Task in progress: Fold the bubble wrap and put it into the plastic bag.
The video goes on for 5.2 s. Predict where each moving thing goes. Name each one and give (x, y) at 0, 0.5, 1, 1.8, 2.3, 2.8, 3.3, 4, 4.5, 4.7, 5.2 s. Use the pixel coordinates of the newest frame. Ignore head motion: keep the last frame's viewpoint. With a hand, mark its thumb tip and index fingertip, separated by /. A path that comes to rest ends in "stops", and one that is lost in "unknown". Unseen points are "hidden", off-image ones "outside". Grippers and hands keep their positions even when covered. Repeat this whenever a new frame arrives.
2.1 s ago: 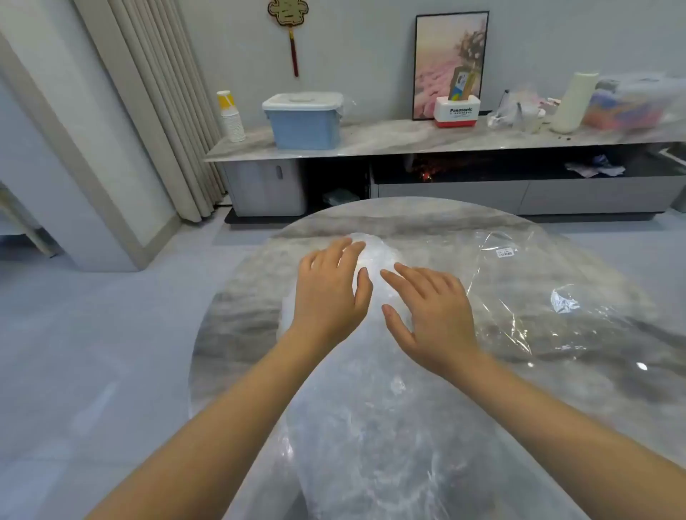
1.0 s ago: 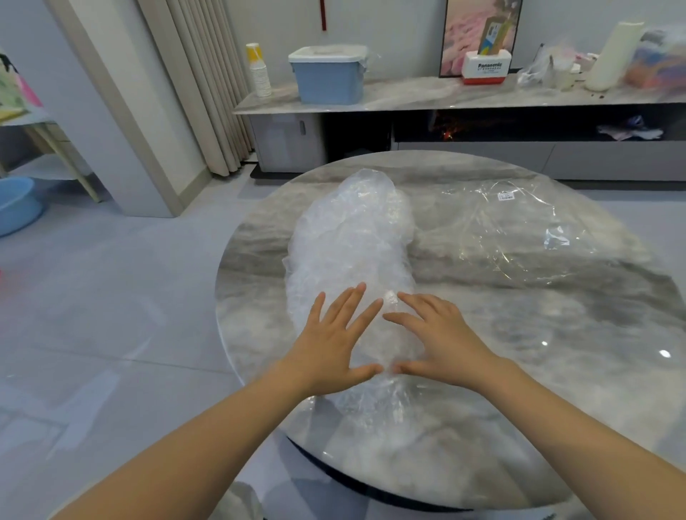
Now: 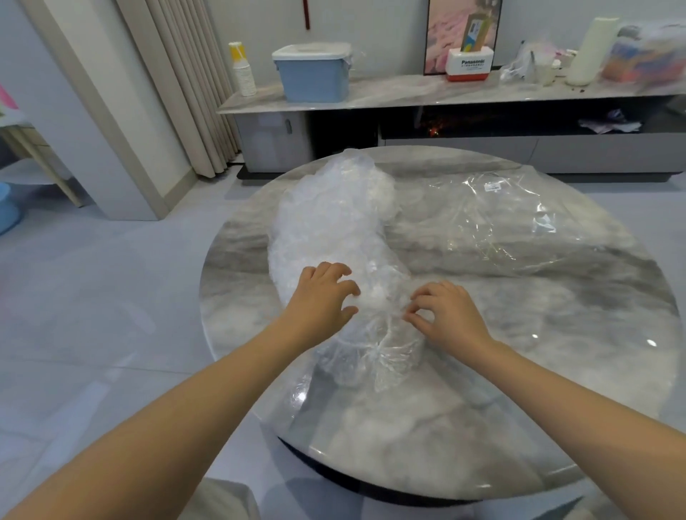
piece of clear bubble wrap: (375, 338) (435, 369) (503, 388) (452, 351) (452, 326) (451, 370) (467, 364) (469, 380) (463, 366) (466, 367) (462, 361)
left hand: (362, 301)/(363, 280) (429, 303)/(425, 279) (485, 389)/(479, 348) (429, 399)/(456, 347) (435, 330)/(413, 347) (414, 351)/(405, 365) (426, 358)/(436, 348) (466, 412)/(469, 352) (452, 403)/(455, 378) (445, 374)/(444, 381) (425, 348)/(429, 346)
right hand: (403, 314)/(407, 315) (477, 327)/(479, 332) (517, 363)/(522, 332) (476, 378)/(447, 351) (473, 334)/(485, 347) (481, 363)/(504, 373) (482, 363)/(500, 349) (486, 402)/(473, 346) (479, 396)/(476, 378) (495, 377)/(495, 393) (486, 346)/(493, 347)

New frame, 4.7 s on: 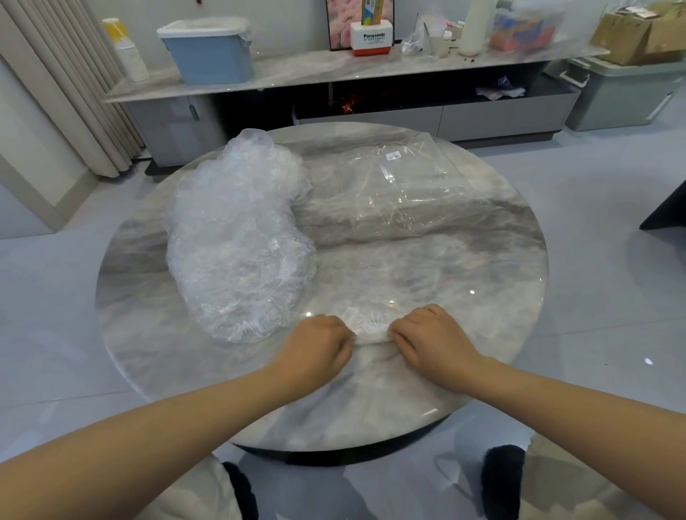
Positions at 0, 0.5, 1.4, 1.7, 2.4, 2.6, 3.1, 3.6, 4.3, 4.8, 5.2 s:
clear plastic bag with label: (402, 187) (402, 187) (402, 187) (402, 187) (402, 187) (402, 187) (402, 187) (402, 187) (402, 187) (402, 187) (407, 203)
piece of clear bubble wrap: (371, 324) (370, 318) (367, 331) (376, 309) (377, 262) (375, 310) (367, 327) (369, 326) (378, 285) (430, 243) (439, 226)
left hand: (350, 333)/(353, 341) (336, 314)/(341, 312) (371, 324)/(363, 319) (378, 300)/(370, 296) (382, 270)/(378, 293) (380, 299)/(363, 322) (356, 319)/(339, 304) (364, 329)/(368, 294) (365, 286)/(374, 258) (394, 230)/(396, 193) (394, 251)/(395, 255)
right hand: (394, 327)/(399, 342) (388, 302)/(396, 302) (378, 321)/(382, 302) (388, 286)/(414, 277) (378, 283)/(384, 289) (374, 309)/(389, 323) (368, 330)/(387, 330) (366, 332)/(388, 309) (380, 282)/(380, 283) (428, 243)/(434, 250) (439, 231)/(458, 234)

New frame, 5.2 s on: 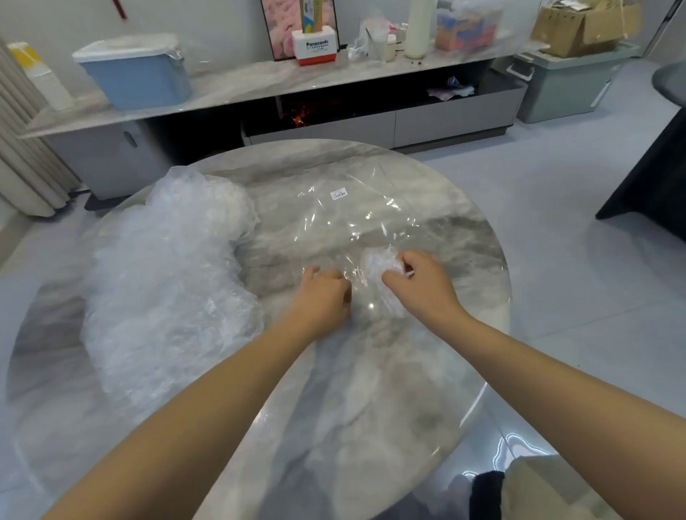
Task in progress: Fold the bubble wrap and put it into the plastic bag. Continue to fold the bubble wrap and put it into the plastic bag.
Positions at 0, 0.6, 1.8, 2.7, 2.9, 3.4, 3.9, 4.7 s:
clear plastic bag with label: (359, 231) (352, 296) (353, 299) (352, 309) (348, 306) (335, 286) (338, 280) (330, 289)
piece of clear bubble wrap: (383, 279) (379, 366) (363, 385) (379, 286) (376, 277) (355, 267) stops
left hand: (346, 292)/(349, 294) (335, 386)/(318, 341) (307, 323)/(306, 336) (328, 344)/(329, 348) (323, 344)/(320, 346) (316, 332)/(314, 330) (277, 382)/(276, 348) (237, 399)/(236, 383)
right hand: (389, 274)/(408, 278) (366, 352)/(365, 353) (352, 371)/(367, 377) (376, 307)/(377, 302) (377, 313)/(375, 300) (378, 325)/(376, 312) (322, 333)/(319, 323) (253, 422)/(232, 375)

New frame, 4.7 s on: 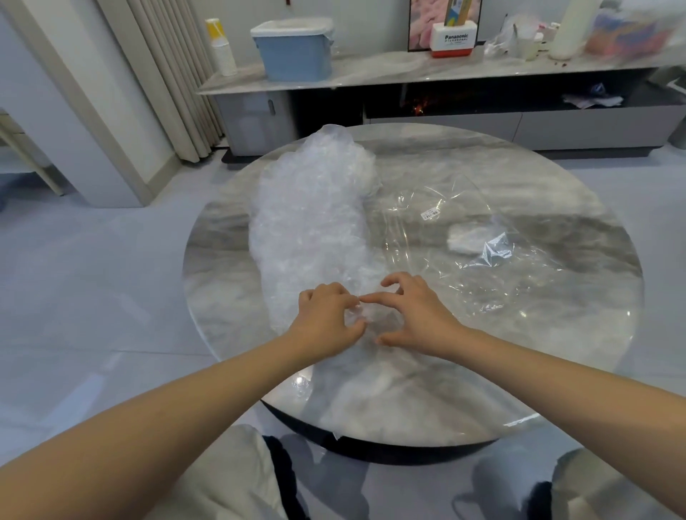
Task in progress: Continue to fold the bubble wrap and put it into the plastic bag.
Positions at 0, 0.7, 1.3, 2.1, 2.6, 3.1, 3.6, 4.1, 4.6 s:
piece of clear bubble wrap: (364, 316) (347, 347) (354, 361) (352, 364) (339, 358) (337, 370) (379, 358) (393, 385) (399, 382)
left hand: (365, 311)/(362, 302) (317, 343)/(326, 356) (308, 347)/(308, 337) (339, 375)/(346, 328) (318, 345)/(311, 321) (334, 344)/(319, 343) (370, 342)/(378, 335) (390, 401)/(396, 349) (391, 397)/(412, 359)
right hand: (371, 335)/(360, 295) (374, 341)/(391, 359) (389, 351)/(383, 329) (367, 374)/(370, 342) (362, 390)/(350, 367) (350, 355)/(340, 339) (376, 339)/(378, 312) (407, 387)/(387, 357) (414, 384)/(393, 359)

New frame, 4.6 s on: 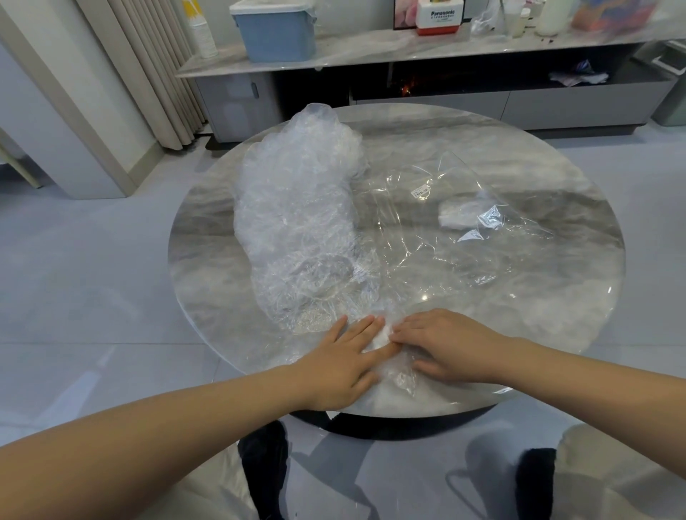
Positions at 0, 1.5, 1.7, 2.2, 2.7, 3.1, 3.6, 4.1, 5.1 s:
piece of clear bubble wrap: (390, 356) (382, 345) (382, 345) (384, 346) (384, 344) (385, 343) (383, 339) (408, 303) (491, 275)
left hand: (382, 370)/(403, 333) (390, 336)/(375, 361) (375, 331)/(372, 339) (370, 345)/(375, 344) (388, 353)/(379, 343) (391, 350)/(379, 337) (376, 337)/(368, 320) (399, 300)/(400, 296) (455, 309)/(436, 262)
right hand: (405, 357)/(384, 334) (394, 348)/(389, 340) (383, 338)/(387, 325) (384, 333)/(388, 328) (387, 375)/(400, 364) (392, 335)/(394, 334) (383, 330)/(388, 312) (402, 307)/(421, 307) (496, 269)/(505, 277)

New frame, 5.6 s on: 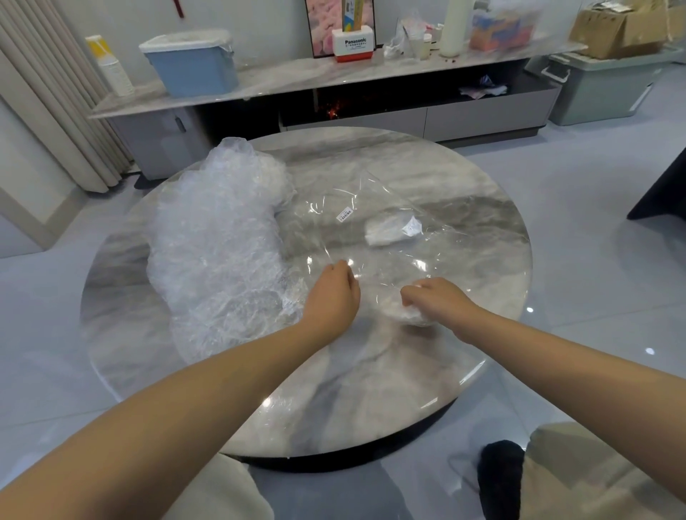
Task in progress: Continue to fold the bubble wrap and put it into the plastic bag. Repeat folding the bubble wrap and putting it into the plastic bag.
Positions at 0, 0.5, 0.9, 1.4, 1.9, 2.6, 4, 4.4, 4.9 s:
clear plastic bag with label: (375, 241) (369, 241) (386, 263) (367, 258) (377, 249) (407, 212) stops
piece of clear bubble wrap: (403, 306) (404, 285) (405, 262) (382, 236) (423, 209) stops
piece of clear bubble wrap: hidden hidden hidden hidden hidden (233, 335) (281, 368) (299, 368) (309, 354)
left hand: (351, 276)/(349, 282) (338, 279)/(340, 283) (352, 304)/(353, 306) (328, 299)/(330, 298) (327, 275)/(325, 277) (358, 286)/(360, 276) (301, 385)/(307, 368) (292, 345)/(295, 364) (260, 354)/(262, 345)
right hand: (404, 296)/(414, 299) (406, 284)/(403, 286) (395, 263)/(406, 266) (395, 241)/(396, 236) (403, 281)/(399, 274) (384, 289)/(373, 271) (323, 345)/(330, 350) (313, 344)/(331, 347) (332, 323)/(348, 319)

